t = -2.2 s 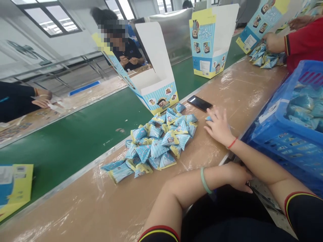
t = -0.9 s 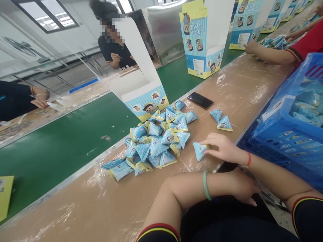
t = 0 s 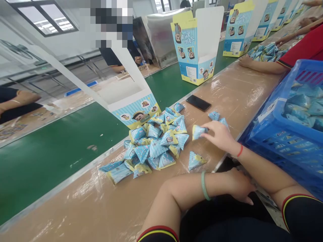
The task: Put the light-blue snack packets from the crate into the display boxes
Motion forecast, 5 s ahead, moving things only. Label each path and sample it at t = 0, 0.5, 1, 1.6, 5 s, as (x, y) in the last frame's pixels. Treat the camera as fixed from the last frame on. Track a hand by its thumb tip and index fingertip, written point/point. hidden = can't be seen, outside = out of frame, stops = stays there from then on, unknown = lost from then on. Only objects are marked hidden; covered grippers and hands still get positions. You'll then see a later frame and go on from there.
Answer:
light-blue pyramid snack packet: (198, 132) (201, 147) stops
light-blue pyramid snack packet: hidden (181, 140) (190, 113) (197, 121) hidden
right hand: (201, 133)/(199, 129) (187, 134)/(194, 135) (199, 109)/(207, 116) (201, 120)/(205, 125) unknown

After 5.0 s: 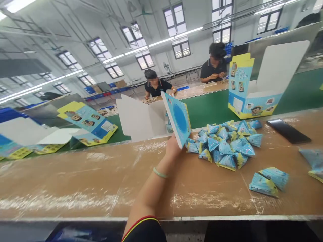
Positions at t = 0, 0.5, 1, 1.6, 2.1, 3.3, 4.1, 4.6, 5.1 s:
light-blue pyramid snack packet: (263, 186) (263, 186) (263, 186) (263, 186) (285, 172) (283, 177) stops
light-blue pyramid snack packet: (276, 177) (276, 177) (276, 177) (276, 177) (286, 161) (287, 166) stops
light-blue pyramid snack packet: (313, 159) (313, 159) (313, 159) (305, 151) outside outside stops
light-blue pyramid snack packet: (317, 173) (317, 173) (317, 173) (302, 161) (320, 156) outside stops
light-blue pyramid snack packet: hidden hidden hidden hidden hidden (235, 181) (209, 188) stops
light-blue pyramid snack packet: hidden hidden hidden hidden hidden hidden (241, 154) (231, 180) (197, 178)
open blue and yellow display box: hidden (162, 115) (173, 112) (159, 123) stops

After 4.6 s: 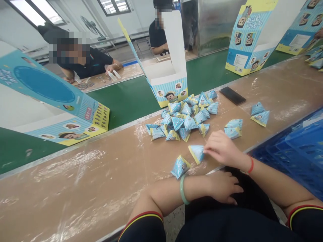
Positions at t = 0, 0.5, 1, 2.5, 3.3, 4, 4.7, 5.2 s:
light-blue pyramid snack packet: (180, 167) (180, 167) (180, 167) (180, 167) (156, 178) (146, 174) (143, 176) (143, 176)
light-blue pyramid snack packet: (197, 153) (163, 166) (163, 166) (163, 166) (163, 166) (143, 165) stops
light-blue pyramid snack packet: (204, 129) (202, 130) (216, 139) (196, 159) (196, 158) (197, 155) (197, 154) (200, 151)
light-blue pyramid snack packet: hidden hidden hidden (199, 147) (200, 148) (200, 145) (201, 145) (204, 141)
open blue and yellow display box: (166, 77) (166, 77) (166, 77) (166, 77) (166, 77) (166, 77) (89, 96) (83, 103)
left hand: (238, 206)/(243, 191) (238, 178)/(237, 174) (195, 165)/(198, 164) (203, 173)/(196, 136) (167, 183)/(145, 155) (146, 154)/(138, 146) (132, 121)/(127, 112) (138, 125)/(131, 114)
right hand: (202, 151)/(206, 154) (204, 133)/(204, 130) (223, 141)/(216, 132) (197, 169)/(194, 142) (198, 165)/(196, 153) (197, 163)/(197, 153) (198, 159)/(197, 150) (201, 155)/(201, 147)

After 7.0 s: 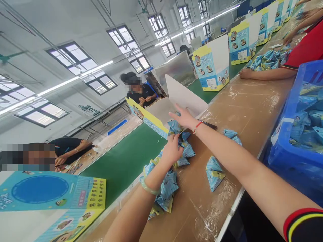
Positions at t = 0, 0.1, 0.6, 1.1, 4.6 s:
light-blue pyramid snack packet: (216, 179) (216, 179) (216, 179) (218, 179) (218, 173)
light-blue pyramid snack packet: (173, 135) (172, 128) hidden hidden hidden
light-blue pyramid snack packet: (178, 124) (177, 118) hidden hidden hidden
open blue and yellow display box: (164, 114) (159, 115) (161, 116) (83, 188) (83, 188)
left hand: (179, 147)/(180, 134) (177, 147)/(177, 134) (163, 134)/(159, 121) outside outside

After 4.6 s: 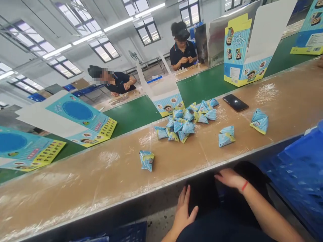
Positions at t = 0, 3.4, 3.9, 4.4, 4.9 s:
light-blue pyramid snack packet: (258, 116) (256, 118) (261, 122) (260, 120) (259, 119)
right hand: (215, 181)/(216, 182) (246, 119)/(251, 114) (253, 122)/(256, 119) stops

